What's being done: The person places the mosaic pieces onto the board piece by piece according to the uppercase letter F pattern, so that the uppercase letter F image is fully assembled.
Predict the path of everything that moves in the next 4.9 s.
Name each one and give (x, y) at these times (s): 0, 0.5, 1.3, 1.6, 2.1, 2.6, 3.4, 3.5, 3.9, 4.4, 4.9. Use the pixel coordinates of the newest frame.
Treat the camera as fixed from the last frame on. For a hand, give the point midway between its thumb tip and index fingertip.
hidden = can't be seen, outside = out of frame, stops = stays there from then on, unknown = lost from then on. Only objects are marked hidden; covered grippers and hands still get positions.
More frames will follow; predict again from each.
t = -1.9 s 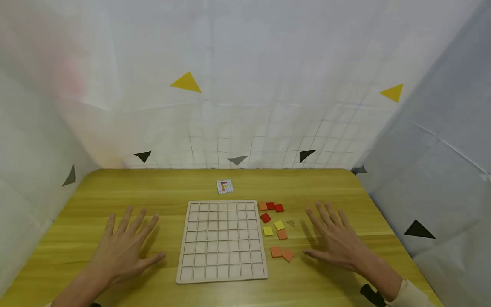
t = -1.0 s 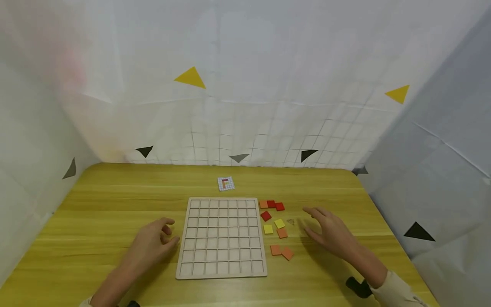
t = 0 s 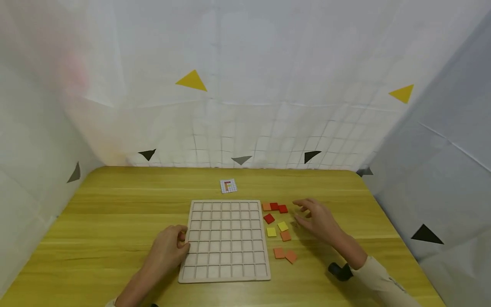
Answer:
red square tile: (283, 209) (283, 209) (282, 210) (282, 210) (283, 209) (278, 207) (262, 206) (260, 205) (254, 207) (249, 207) (248, 207)
right hand: (299, 210) (289, 209) (285, 211) (286, 212) (287, 211) (280, 209) (266, 207) (264, 208) (258, 210) (253, 209) (252, 209)

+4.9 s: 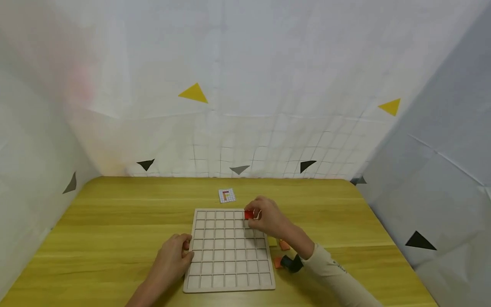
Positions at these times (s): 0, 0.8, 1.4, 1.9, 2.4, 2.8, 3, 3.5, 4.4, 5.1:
red square tile: (249, 215) (240, 217) (233, 218) (227, 218) (222, 222) stops
right hand: (252, 217) (243, 219) (236, 221) (230, 221) (225, 225) (223, 225) (223, 225) (223, 225) (230, 221) (249, 218)

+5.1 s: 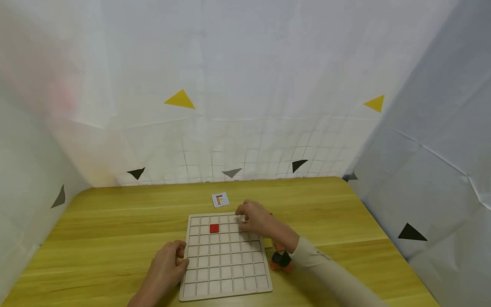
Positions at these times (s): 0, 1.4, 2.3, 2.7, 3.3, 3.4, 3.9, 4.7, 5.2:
red square tile: (269, 216) (269, 216) (270, 216) (272, 215) (273, 214) (272, 215) (268, 215) (262, 215) (257, 216)
right hand: (243, 221) (273, 218) (271, 219) (273, 218) (275, 217) (274, 217) (270, 217) (263, 217) (259, 217)

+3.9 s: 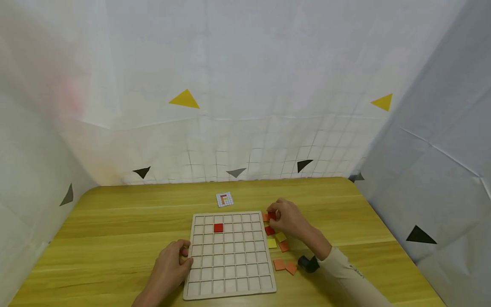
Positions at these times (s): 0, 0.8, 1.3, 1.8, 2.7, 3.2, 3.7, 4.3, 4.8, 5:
red square tile: (272, 215) (266, 215) (261, 215) (257, 215) (249, 216) (247, 216) (245, 217) (241, 220) (238, 222) (237, 223)
right hand: (274, 217) (267, 217) (263, 217) (259, 217) (252, 218) (249, 218) (246, 220) (243, 223) (240, 225) (238, 226)

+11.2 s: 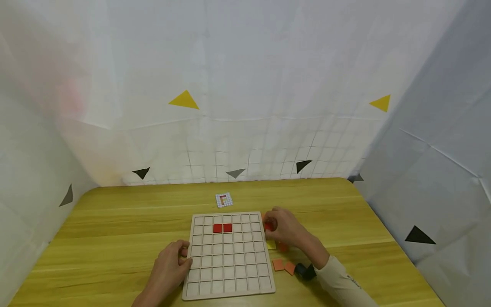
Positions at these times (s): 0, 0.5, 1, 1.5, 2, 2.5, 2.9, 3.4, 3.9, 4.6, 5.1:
red square tile: (269, 227) (265, 226) (262, 226) (257, 227) (254, 227) (251, 227) (249, 225) (247, 226) (244, 227) (241, 226) (238, 226)
right hand: (270, 229) (266, 228) (264, 229) (258, 229) (256, 229) (253, 229) (250, 229) (248, 230) (246, 230) (243, 228) (240, 229)

